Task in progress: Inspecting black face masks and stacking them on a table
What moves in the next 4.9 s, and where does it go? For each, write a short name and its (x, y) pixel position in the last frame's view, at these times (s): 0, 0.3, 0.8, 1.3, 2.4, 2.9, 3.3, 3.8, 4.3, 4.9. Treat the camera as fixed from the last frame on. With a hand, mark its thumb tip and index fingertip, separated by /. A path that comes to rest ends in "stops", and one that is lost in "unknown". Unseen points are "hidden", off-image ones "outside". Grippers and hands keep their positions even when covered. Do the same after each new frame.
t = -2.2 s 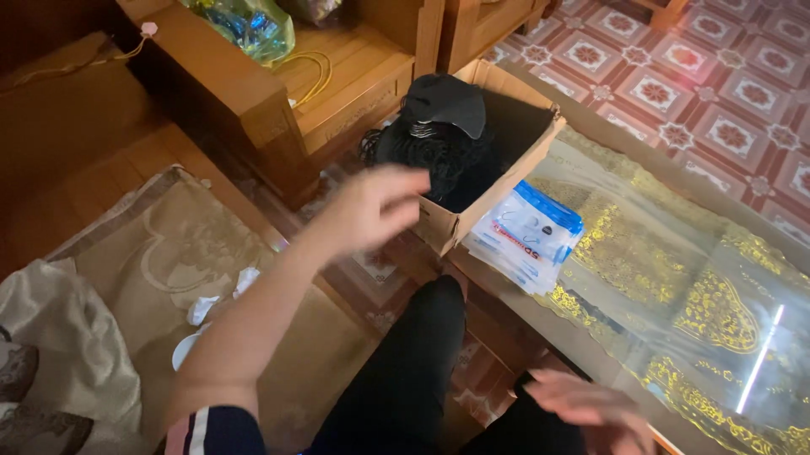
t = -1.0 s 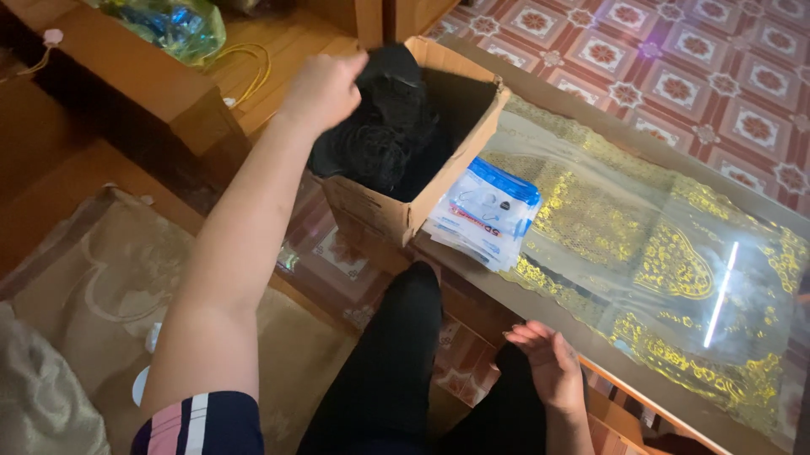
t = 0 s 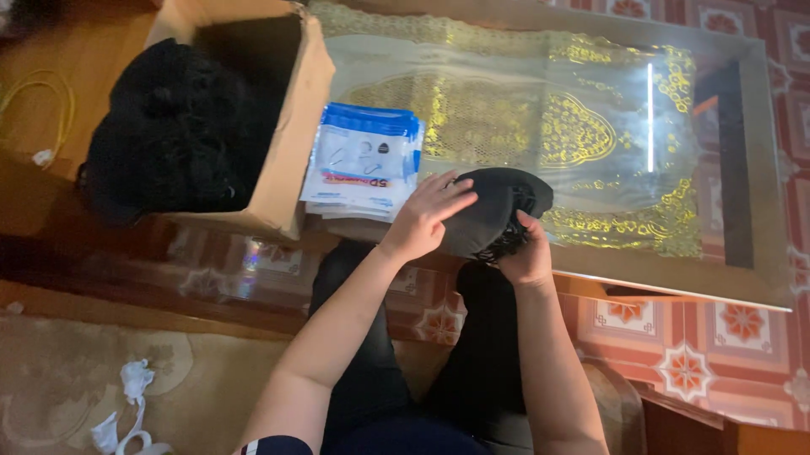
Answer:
stack of black face masks: (500, 212) (519, 210) (551, 214) (537, 219) (528, 216) (549, 218) (560, 218) (531, 221) (515, 221) (541, 221)
black face mask: hidden (494, 221) (465, 190) (473, 187) (474, 181) (486, 197) (490, 162) (482, 195) (476, 186) hidden
left hand: (439, 212)/(477, 196) (465, 215)/(490, 201) (458, 193)/(450, 185) (468, 195)/(459, 178) (488, 235)/(507, 227) (468, 197)/(472, 159) (471, 164)/(474, 162) (462, 209)/(475, 200) (484, 215)/(475, 201) (478, 195)/(476, 193)
right hand: (523, 213)/(500, 204) (525, 221)/(513, 214) (587, 216)/(561, 203) (557, 220)/(543, 210) (562, 219)/(520, 210) (581, 233)/(554, 210) (585, 232)/(565, 215) (560, 227)/(537, 215) (534, 222)/(518, 219) (558, 222)/(540, 222)

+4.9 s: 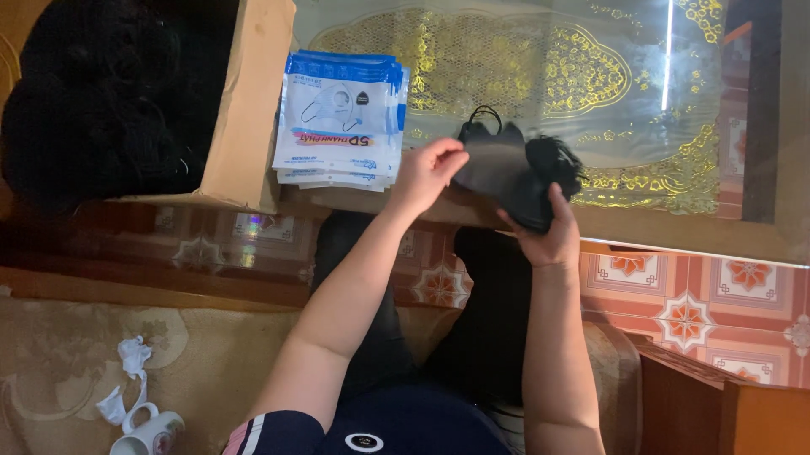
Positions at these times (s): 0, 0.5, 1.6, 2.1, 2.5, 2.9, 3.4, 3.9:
stack of black face masks: (538, 183) (555, 178) (533, 167) (515, 175) (540, 177) (554, 169) (512, 159) (506, 156)
black face mask: hidden hidden (472, 161) (470, 143) hidden hidden hidden hidden
black face mask: hidden hidden hidden hidden (495, 141) (479, 163) (453, 159) (453, 159)
left hand: (467, 157)/(465, 155) (454, 157)/(455, 141) (458, 165)/(453, 131) (476, 171)/(470, 155) (453, 149)/(452, 146) (451, 163)/(452, 149) (420, 204)/(423, 190) (285, 400)/(250, 388)
right hand: (557, 182)/(538, 183) (584, 191)/(569, 180) (559, 170)/(543, 165) (538, 175)/(525, 175) (557, 175)/(544, 180) (571, 176)/(561, 177) (527, 170)/(522, 168) (518, 170)/(518, 167)

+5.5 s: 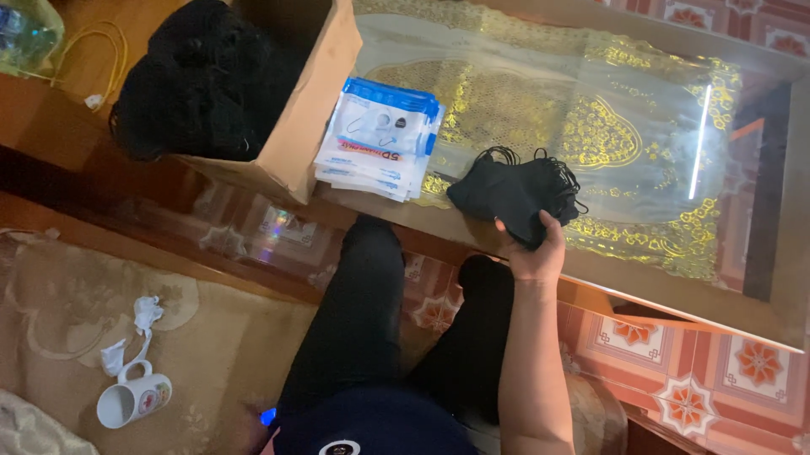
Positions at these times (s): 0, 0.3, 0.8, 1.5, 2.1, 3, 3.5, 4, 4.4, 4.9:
stack of black face masks: (532, 198) (529, 196) (523, 194) (495, 190) (512, 182) (501, 187) (549, 191) (551, 195) (520, 199) (520, 200)
black face mask: hidden hidden hidden hidden hidden hidden (495, 158) (488, 189) (479, 177) (479, 177)
smartphone with blue screen: (268, 416) (260, 383) (358, 306) (403, 367) (411, 349) stops
left hand: (277, 401)/(268, 396) (277, 364)/(231, 332) (380, 317)/(359, 263) (446, 322)/(442, 309) (447, 322)/(437, 317) (470, 182)/(460, 162) (465, 156)/(464, 152) (466, 189)/(462, 175) (471, 219)/(473, 164) (470, 224)/(469, 169)
right hand: (541, 212)/(540, 201) (536, 210)/(536, 198) (532, 204)/(526, 200) (508, 198)/(505, 196) (529, 187)/(522, 189) (509, 189)/(512, 184) (550, 193)/(550, 195) (566, 201)/(562, 204) (534, 203)/(534, 205) (533, 210)/(533, 211)

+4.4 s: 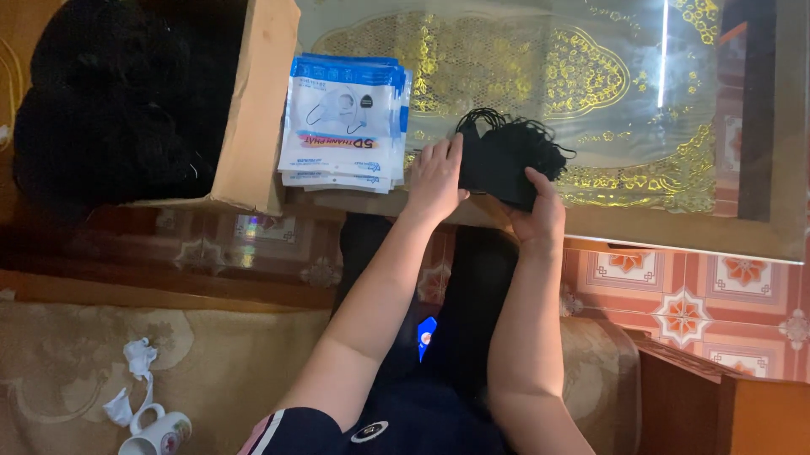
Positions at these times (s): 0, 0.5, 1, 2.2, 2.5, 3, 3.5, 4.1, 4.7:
stack of black face masks: (513, 164) (511, 163) (497, 178) (547, 174) (520, 160) (505, 163) (496, 165) (534, 171) (546, 166)
black face mask: hidden hidden hidden hidden hidden hidden hidden (480, 132) (467, 158)
left hand: (465, 196)/(457, 136) (465, 202)/(454, 142) (465, 174)/(448, 149) (444, 155)/(445, 150) (460, 178)/(450, 144) (453, 187)/(448, 134) (462, 154)/(445, 134) (444, 141)/(441, 138) (436, 157)/(430, 144)
right hand: (529, 166)/(527, 166) (528, 173)/(526, 171) (508, 187)/(504, 181) (561, 187)/(560, 188) (537, 172)/(535, 173) (520, 170)/(524, 166) (509, 172)/(510, 165) (543, 173)/(542, 174) (568, 183)/(566, 181)

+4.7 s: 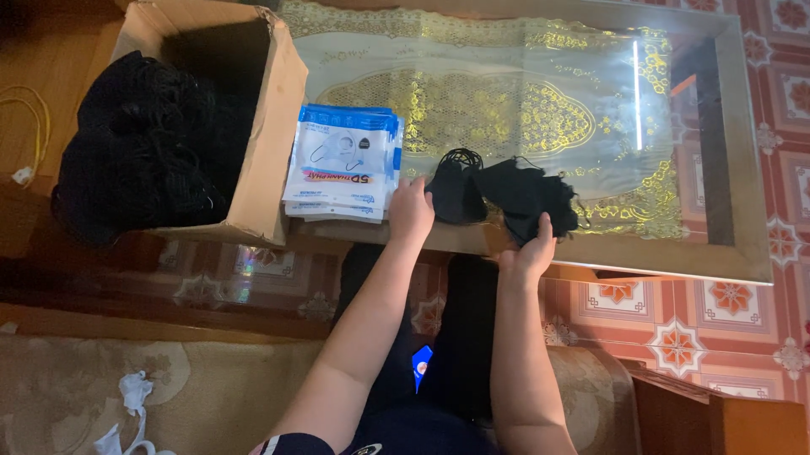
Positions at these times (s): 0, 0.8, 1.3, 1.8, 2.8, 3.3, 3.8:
stack of black face masks: (528, 200) (514, 203) (524, 205) (523, 203) (523, 206) (493, 200) (459, 229)
black face mask: hidden (470, 188) (457, 172) (457, 195) hidden hidden hidden
black face mask: hidden hidden hidden hidden (455, 188) (395, 242) (395, 242)
left hand: (427, 192)/(423, 181) (441, 174)/(439, 172) (429, 171)/(433, 171) (433, 192)/(427, 180) (438, 182)/(433, 178) (439, 220)/(432, 195) (397, 312)/(397, 301)
right hand: (548, 214)/(547, 214) (500, 209)/(515, 207) (527, 212)/(530, 212) (536, 212)/(528, 210) (533, 211)/(530, 213) (511, 206)/(504, 194) (459, 267)/(476, 232)

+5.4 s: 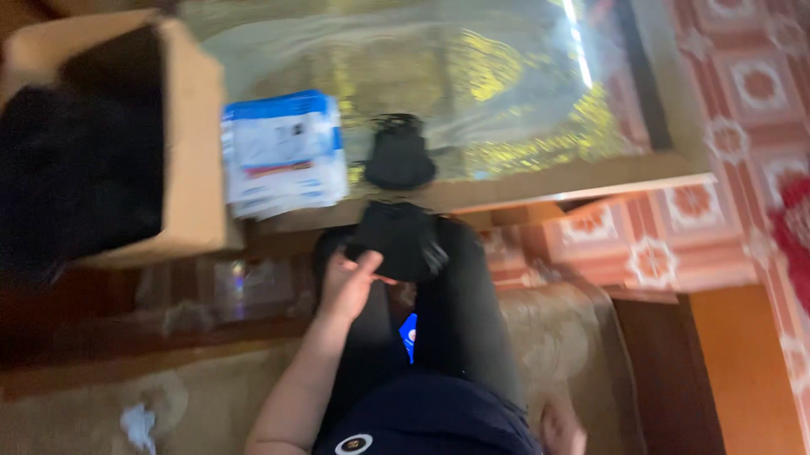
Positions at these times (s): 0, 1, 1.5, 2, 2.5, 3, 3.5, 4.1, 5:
stack of black face masks: (400, 240) (455, 263) (418, 315) stops
black remote control: hidden hidden hidden hidden (397, 222) (462, 208) (502, 169) (521, 149) (531, 123)
left hand: (380, 256)/(376, 235) outside/(293, 442) unknown
right hand: (548, 407)/(545, 393) (466, 258)/(460, 247) (434, 312)/(460, 309) (462, 301)/(470, 291) (417, 215)/(396, 194) (482, 158)/(477, 151) (514, 113)/(495, 126) (536, 95)/(513, 104) (545, 66)/(531, 76)

